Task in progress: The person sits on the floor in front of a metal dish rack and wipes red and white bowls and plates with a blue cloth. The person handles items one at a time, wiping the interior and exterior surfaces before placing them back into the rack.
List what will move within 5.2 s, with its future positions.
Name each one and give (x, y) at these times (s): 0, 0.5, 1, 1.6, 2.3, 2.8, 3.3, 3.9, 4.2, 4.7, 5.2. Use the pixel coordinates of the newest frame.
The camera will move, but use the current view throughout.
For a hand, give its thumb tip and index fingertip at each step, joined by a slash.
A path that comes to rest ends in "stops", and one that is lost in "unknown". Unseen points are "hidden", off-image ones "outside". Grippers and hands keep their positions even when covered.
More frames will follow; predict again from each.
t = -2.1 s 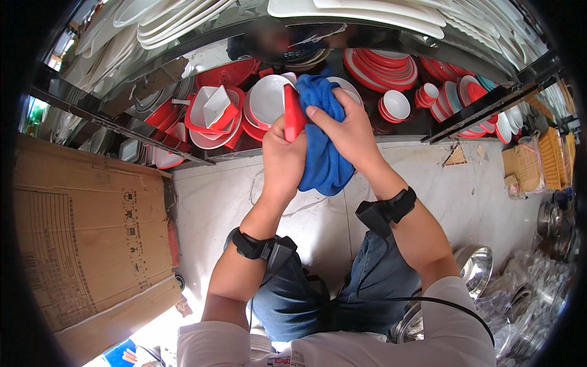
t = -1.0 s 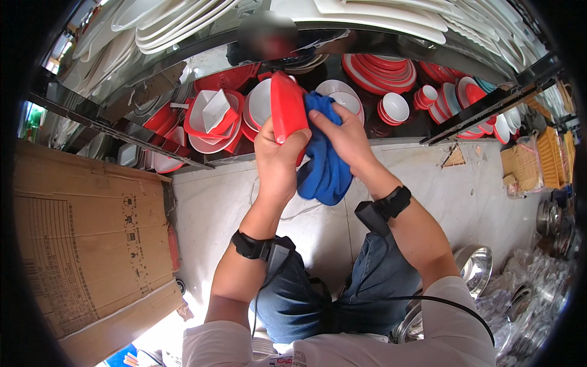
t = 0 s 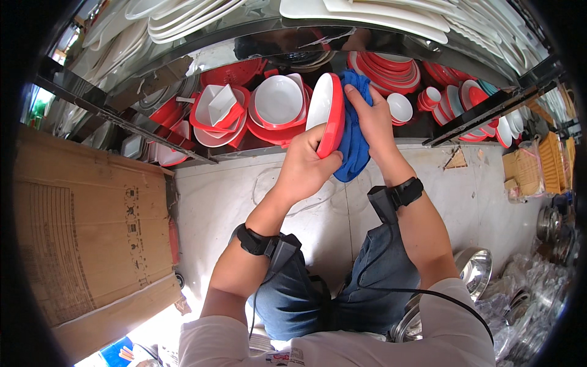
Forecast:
blue cloth: (353, 128) (339, 146) (355, 118) (355, 118) (363, 118) (389, 104) (396, 108) (397, 122) (394, 121) (350, 122) (349, 140)
shallow red and white dish: (326, 114) (298, 113) (273, 100) (269, 99) (276, 98) stops
red and white bowl: (343, 103) (343, 103) (343, 103) (343, 103) (343, 103) (343, 103) (343, 103) (343, 103) (349, 97) (325, 82) (329, 88)
left hand: (337, 157)/(342, 144) (318, 145)/(323, 135) (296, 132)/(295, 126) (289, 122)/(289, 115) (306, 119)/(293, 116) (305, 123)/(290, 114) (328, 116)/(327, 107) (336, 118)/(338, 114) (339, 111)/(341, 106) (335, 109)/(332, 100) (338, 117)/(335, 99)
right hand: (349, 86)/(346, 91) (325, 108)/(332, 104) (368, 75)/(368, 81) (370, 78)/(372, 81) (382, 77)/(380, 80) (422, 79)/(406, 74) (430, 86)/(421, 82) (430, 95)/(422, 93) (425, 93)/(416, 91) (356, 79)/(350, 81) (347, 99)/(344, 92)

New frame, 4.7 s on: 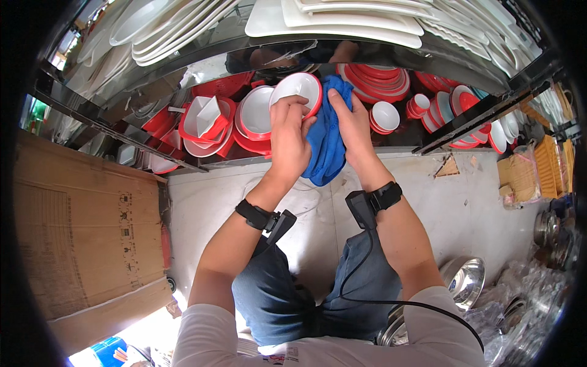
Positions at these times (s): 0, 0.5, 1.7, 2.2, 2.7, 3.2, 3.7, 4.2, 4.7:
blue cloth: (327, 133) (327, 151) (298, 137) (302, 137) (299, 145) (298, 147) (296, 153) (296, 152) (299, 148)
red and white bowl: (297, 95) (303, 100) (279, 120) (285, 114) hidden hidden hidden hidden (278, 119)
left hand: (310, 120)/(306, 112) (312, 129)/(308, 112) (289, 127)/(281, 100) (282, 114)/(287, 90) (272, 110)/(292, 97) (265, 107)/(296, 101) (273, 104)/(296, 104) (289, 105)/(302, 104) (259, 99)/(295, 94)
right hand: (331, 90)/(328, 91) (323, 110)/(322, 102) (290, 120)/(296, 102) (306, 95)/(301, 99) (296, 106)/(287, 113) (290, 117)/(292, 117) (285, 136)/(295, 135) (288, 139)/(297, 134) (288, 109)/(293, 108)

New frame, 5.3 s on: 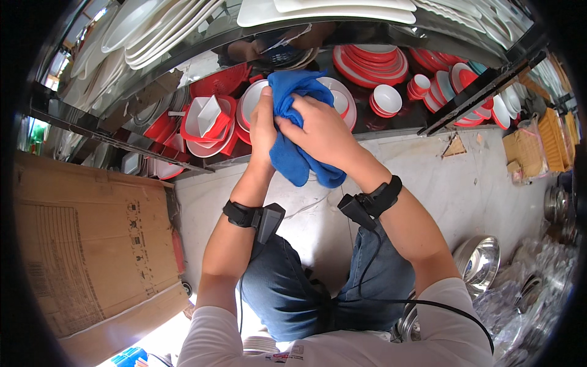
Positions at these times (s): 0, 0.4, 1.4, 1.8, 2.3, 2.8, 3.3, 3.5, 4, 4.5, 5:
blue cloth: (297, 136) (304, 138) (304, 108) (304, 110) (297, 154) (305, 154) (304, 109) (306, 152) (305, 118) (303, 155) (307, 161)
red and white bowl: hidden hidden (282, 133) (281, 123) (286, 104) (282, 118) (282, 122) (286, 117) (284, 125) (290, 112) (286, 124)
left hand: (263, 88)/(290, 91) (277, 88)/(303, 88) (270, 87)/(297, 88) (271, 86)/(298, 86) (271, 87)/(300, 85) (272, 87)/(301, 86) (272, 86)/(300, 88) (273, 88)/(300, 88) (278, 90)/(302, 88) (281, 90)/(305, 91) (276, 91)/(301, 90)
right hand: (280, 123)/(287, 108) (290, 119)/(297, 114) (284, 126)/(291, 120) (285, 126)/(288, 112) (300, 101)/(286, 107) (291, 114)/(289, 111) (283, 131)/(286, 115) (292, 111)/(285, 110) (288, 127)/(289, 118) (298, 113)/(292, 113) (289, 125)/(288, 116)

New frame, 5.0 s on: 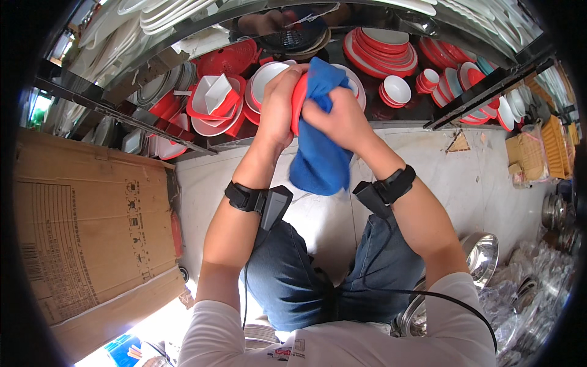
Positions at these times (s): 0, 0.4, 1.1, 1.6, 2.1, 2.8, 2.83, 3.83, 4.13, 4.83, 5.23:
blue cloth: (319, 139) (319, 108) (323, 92) (315, 134) (313, 140) (317, 140) (317, 142) (327, 124) (338, 102) (355, 92) (349, 95)
red and white bowl: (300, 101) (300, 99) (298, 100) (301, 90) (300, 94) (301, 94) (299, 96) (307, 81) (287, 84) (277, 85) (275, 85)
left hand: (293, 67)/(318, 68) (293, 66)/(317, 67) (295, 66)/(319, 68) (293, 66)/(317, 67) (294, 66)/(318, 67) (294, 65)/(318, 66) (293, 66)/(317, 67) (327, 72)/(326, 65) (266, 73)/(281, 70) (268, 98)/(263, 89) (268, 95)/(260, 85)
right hand: (304, 101)/(302, 94) (303, 97)/(302, 90) (300, 108)/(302, 91) (305, 94)/(300, 80) (307, 91)/(301, 88) (306, 92)/(301, 86) (303, 95)/(300, 87) (311, 85)/(321, 79) (364, 58)/(353, 62) (390, 55)/(375, 57) (381, 56)/(365, 60)

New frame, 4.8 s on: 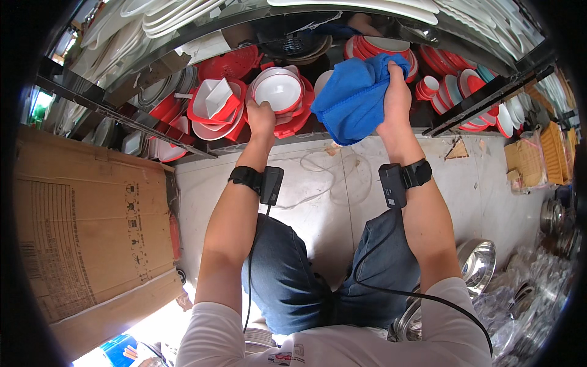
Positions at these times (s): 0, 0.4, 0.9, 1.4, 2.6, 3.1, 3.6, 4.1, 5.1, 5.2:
blue cloth: (354, 99) (348, 102) (346, 104) (348, 106) (381, 92) (395, 97) (391, 102) (382, 111) (347, 119) (340, 123)
small red and white bowl: hidden hidden hidden hidden (339, 96) (339, 96) (339, 98) (359, 79) (327, 64) (318, 69)
left hand: (268, 104)/(263, 94) (267, 100)/(260, 90) (268, 101)/(254, 90) (265, 98)/(251, 87) (277, 89)/(268, 75) (337, 113)/(338, 103) (331, 109)/(332, 107) (349, 101)/(353, 93) (349, 76)/(320, 45) (341, 80)/(318, 48)
right hand: (390, 63)/(375, 64) (381, 63)/(365, 67) (377, 64)/(362, 67) (377, 66)/(364, 69) (414, 61)/(406, 63) (428, 69)/(421, 71) (421, 70)/(414, 72) (396, 72)/(397, 76) (349, 80)/(346, 70) (338, 86)/(342, 77)

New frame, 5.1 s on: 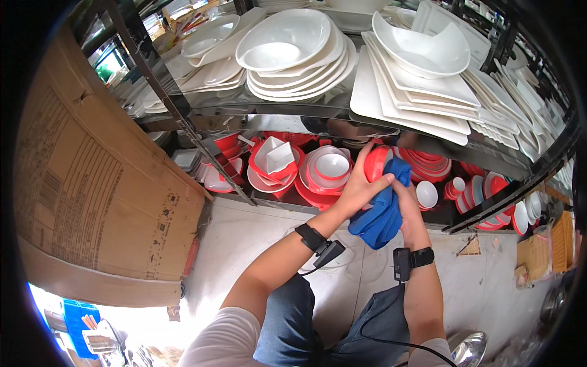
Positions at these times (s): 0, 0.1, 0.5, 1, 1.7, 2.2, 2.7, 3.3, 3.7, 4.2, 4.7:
blue cloth: (381, 209) (374, 211) (373, 215) (372, 210) (382, 196) (384, 202) (398, 206) (406, 211) (403, 219) (402, 218) (388, 208)
small red and white bowl: (378, 164) (370, 167) (375, 173) (372, 174) (360, 180) (327, 156) (330, 160) stops
small red and white bowl: hidden hidden hidden hidden hidden (379, 189) (379, 189) (379, 189) (379, 189) (379, 190) (393, 178)
left hand: (392, 177)/(376, 144) (385, 179)/(374, 147) (386, 176)/(385, 158) (381, 171)/(378, 159) (362, 164)/(358, 161) (312, 148)/(311, 154) (317, 155)/(315, 155) (368, 170)/(369, 167) (369, 194)/(358, 188) (367, 194)/(358, 187) (384, 184)/(383, 172)
right hand: (390, 177)/(390, 167) (380, 181)/(385, 172) (379, 182)/(376, 174) (374, 180)/(380, 174) (385, 180)/(395, 172) (391, 177)/(402, 170) (407, 181)/(418, 176) (416, 186)/(427, 180) (408, 196)/(418, 188) (404, 198)/(412, 190) (388, 186)/(398, 180)

